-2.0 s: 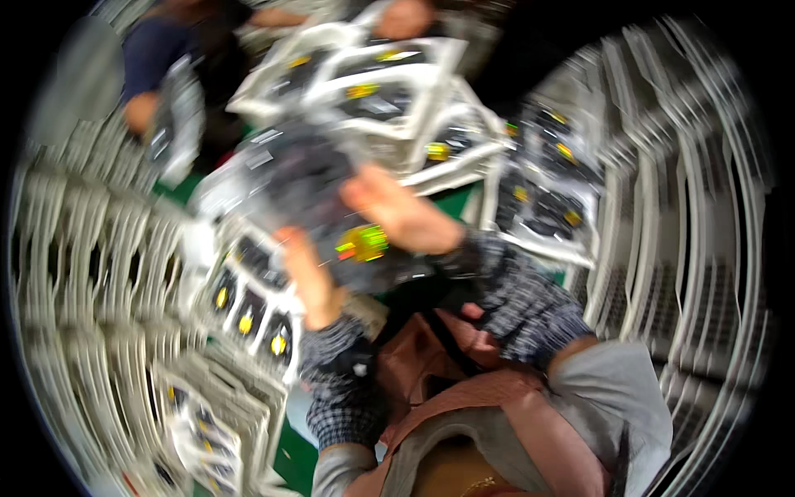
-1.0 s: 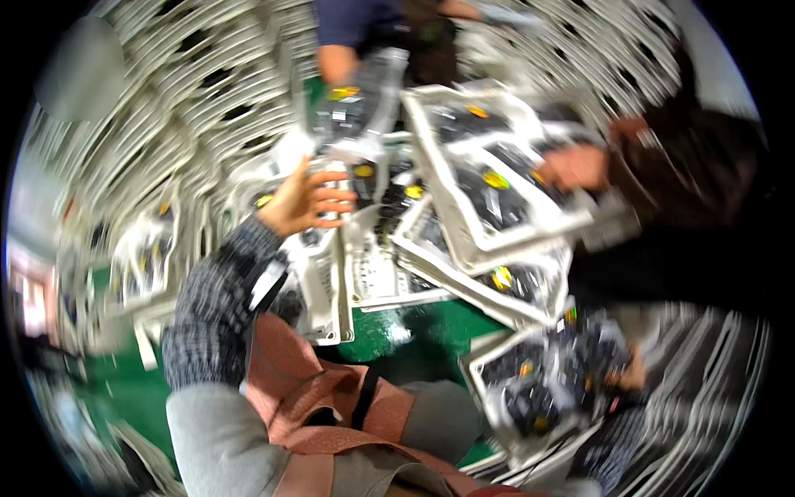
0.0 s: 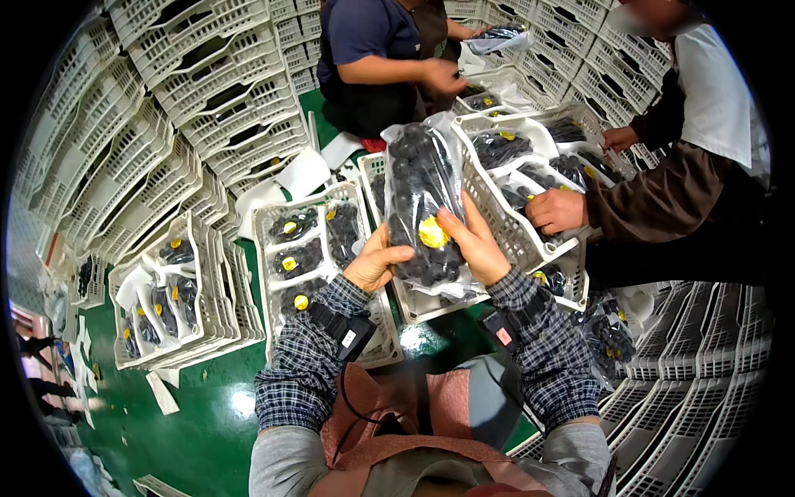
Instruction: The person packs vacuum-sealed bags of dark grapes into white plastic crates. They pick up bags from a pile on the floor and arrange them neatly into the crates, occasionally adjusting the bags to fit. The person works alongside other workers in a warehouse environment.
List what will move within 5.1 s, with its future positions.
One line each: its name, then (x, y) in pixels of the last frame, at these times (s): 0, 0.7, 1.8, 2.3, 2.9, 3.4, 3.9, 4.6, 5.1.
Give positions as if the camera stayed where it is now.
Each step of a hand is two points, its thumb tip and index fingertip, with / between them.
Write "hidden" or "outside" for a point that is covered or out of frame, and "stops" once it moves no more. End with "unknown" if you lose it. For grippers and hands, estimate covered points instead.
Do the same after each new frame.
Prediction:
clear bag of dark grapes: (424, 201) (461, 233) (583, 368) hidden hidden (591, 373) stops
clear bag of dark grapes: (497, 39) (497, 39) (497, 39) (497, 39) (497, 39) (497, 39) (417, 180) (393, 238) (418, 204)
left hand: (411, 248)/(413, 209) (440, 285)/(432, 235) (585, 369)/(575, 432) (508, 367)/(497, 371) (276, 191)/(255, 157) (282, 297)/(278, 269) (314, 268)/(312, 238) (351, 249)/(355, 229) (349, 217)/(395, 200)
right hand: (442, 211)/(448, 185) (475, 297)/(513, 222) (588, 389)/(609, 352) (540, 361)/(539, 320) (449, 344)/(445, 317) (387, 156)/(421, 154) (382, 183)/(387, 167) (373, 259)/(395, 220) (435, 243)/(447, 175)

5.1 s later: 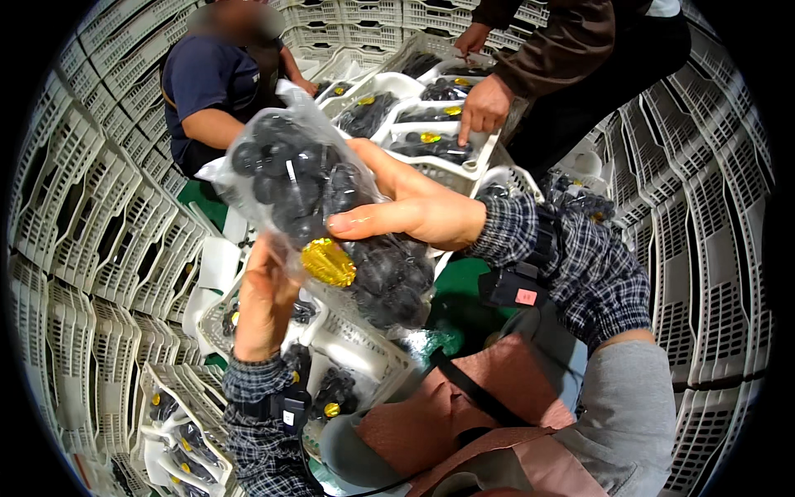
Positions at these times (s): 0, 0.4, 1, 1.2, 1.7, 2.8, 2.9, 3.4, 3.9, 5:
clear bag of dark grapes: (325, 217) (385, 283) (346, 362) (344, 341) (346, 336) (350, 346) stops
left hand: (249, 271)/(291, 226) (328, 275)/(370, 258) (333, 335)/(352, 340) (334, 336)/(352, 332) (346, 349)/(349, 361) (417, 349)/(417, 353) (417, 352)/(417, 355) (431, 349)/(427, 349) (423, 354)/(419, 353) (408, 363)/(403, 365)
right hand: (341, 235)/(316, 164) (454, 275)/(412, 216) (352, 382)/(337, 365) (357, 373)/(356, 340) (366, 371)/(349, 352) (463, 154)/(461, 143) (459, 155)/(457, 144) (457, 138)/(460, 129) (482, 125)/(473, 116) (441, 106)/(436, 90)

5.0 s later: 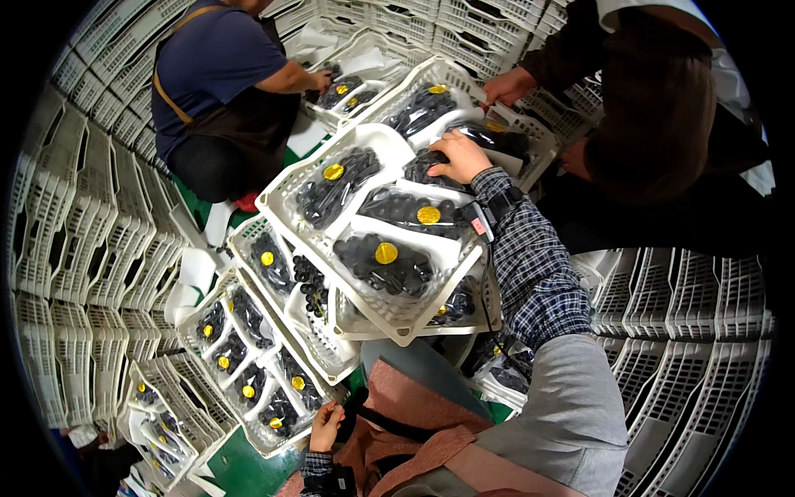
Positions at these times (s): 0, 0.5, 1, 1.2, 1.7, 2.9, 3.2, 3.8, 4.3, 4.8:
white plastic crate of bagged grapes: (255, 360) (255, 360) (255, 360) (255, 360) (255, 360) (255, 360) (255, 360) (255, 360) (255, 360) (291, 368)
white plastic crate of bagged grapes: (404, 193) (404, 193) (404, 193) (406, 193) (430, 173) (231, 379) (252, 360) (256, 355) (259, 359) (252, 371)
left hand: (339, 408)/(337, 403) (335, 402)/(334, 396) (339, 273)/(323, 261) (315, 229)/(309, 225) (350, 216)/(333, 202) (269, 482)/(259, 481) (283, 457)/(288, 460) (270, 458)/(268, 456) (276, 465)/(277, 465) (329, 437)/(337, 438)
right hand: (434, 172)/(435, 146) (455, 136)/(475, 124) (411, 121)/(423, 96) (473, 140)/(499, 115) (513, 211)/(505, 214) (283, 358)/(273, 348) (301, 336)/(297, 326) (338, 333)/(340, 325) (336, 329)/(336, 309) (235, 258)/(222, 239)

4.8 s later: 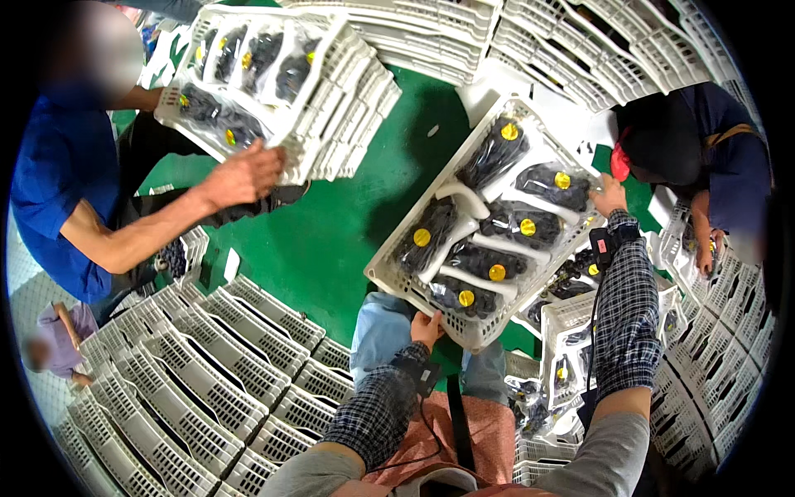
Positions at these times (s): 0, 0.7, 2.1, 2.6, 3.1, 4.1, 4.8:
white plastic crate of bagged grapes: (484, 242) (420, 217) hidden hidden hidden hidden hidden
white plastic crate of bagged grapes: (487, 224) (419, 206) (275, 263) stops
white plastic crate of bagged grapes: (584, 348) (584, 348) (584, 348) (584, 348) (584, 348) (609, 345) (392, 358)
clear bag of dark grapes: hidden hidden (662, 284) (662, 284) (615, 305) (256, 362) (256, 362)
left hand: (441, 311)/(437, 312) (329, 250)/(318, 249) (408, 379)/(424, 345) (496, 349)/(503, 320) (592, 336)/(589, 313) (604, 304)/(588, 301) (383, 394)/(391, 387)
right hand: (593, 194)/(605, 170) (538, 260)/(547, 235) (473, 429)/(469, 426) (543, 395)/(545, 390) (602, 329)/(629, 327) (608, 393)/(603, 388) (497, 319)/(510, 326)

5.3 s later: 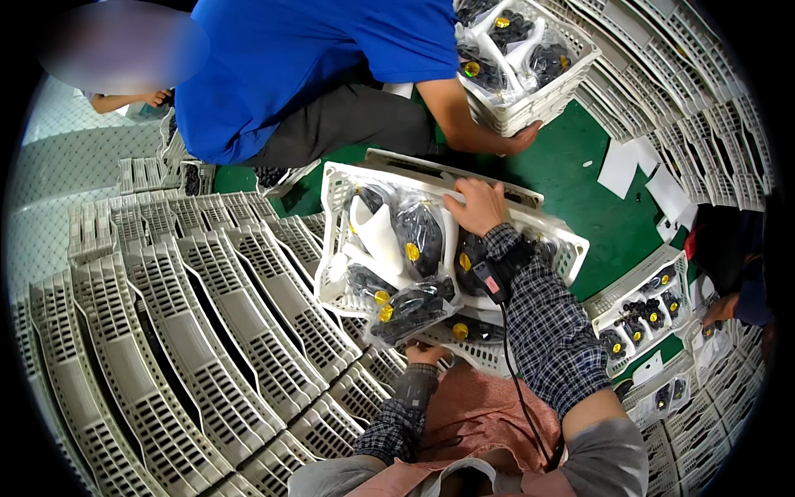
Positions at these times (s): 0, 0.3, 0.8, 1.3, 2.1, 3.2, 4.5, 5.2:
white plastic crate of bagged grapes: (447, 267) (444, 249) (442, 256) (441, 259) (441, 232) (443, 225) (453, 232) (452, 240)
left hand: (417, 333)/(425, 328) (426, 309)/(429, 312) (405, 323)/(421, 322) (334, 259)/(316, 255) (303, 221)/(303, 227) (315, 199)/(310, 198) (310, 209)/(303, 206) (315, 213)/(302, 200)
right hand: (450, 198)/(460, 193) (440, 177)/(448, 172) (462, 205)/(471, 180) (535, 297)/(542, 298) (519, 299)/(531, 283) (501, 290)/(515, 274) (512, 295)/(526, 275) (503, 299)/(518, 279)

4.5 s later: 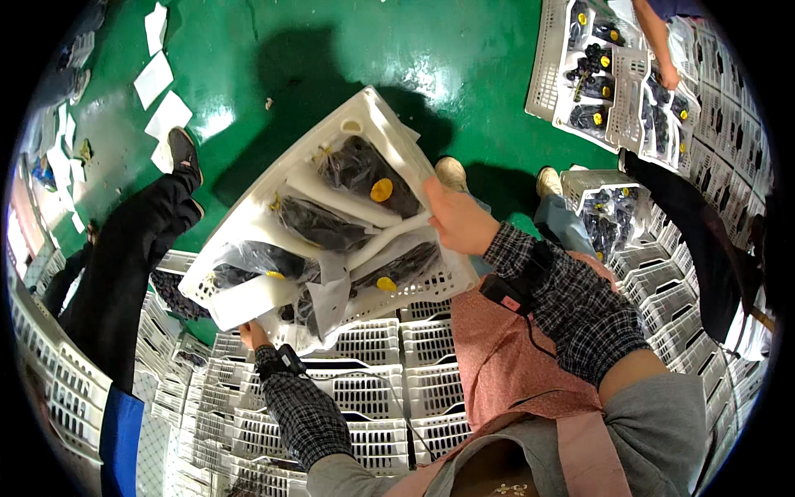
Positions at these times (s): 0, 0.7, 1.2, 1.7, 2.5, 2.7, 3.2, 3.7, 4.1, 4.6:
white plastic crate of bagged grapes: (333, 224) (342, 227) (337, 256) stops
clear bag of dark grapes: (323, 298) (323, 298) (320, 319) (328, 314) (608, 235) (645, 212) (659, 221) (599, 254) (597, 238) (597, 238)
left hand: (247, 318)/(243, 318) (253, 315)/(238, 316) (357, 300)/(295, 295) (344, 306)/(311, 293) (568, 244)/(544, 218) (619, 207)/(605, 189) (633, 195)/(626, 198) (613, 243)/(604, 229) (587, 199)/(570, 186) (486, 273)/(477, 232)
right hand: (442, 226)/(433, 195) (439, 234)/(431, 202) (496, 238)/(502, 197) (583, 211)/(583, 188) (609, 253)/(597, 178) (652, 222)/(642, 168) (657, 219)/(641, 191) (591, 255)/(580, 244) (570, 234)/(550, 230) (541, 331)/(535, 328)

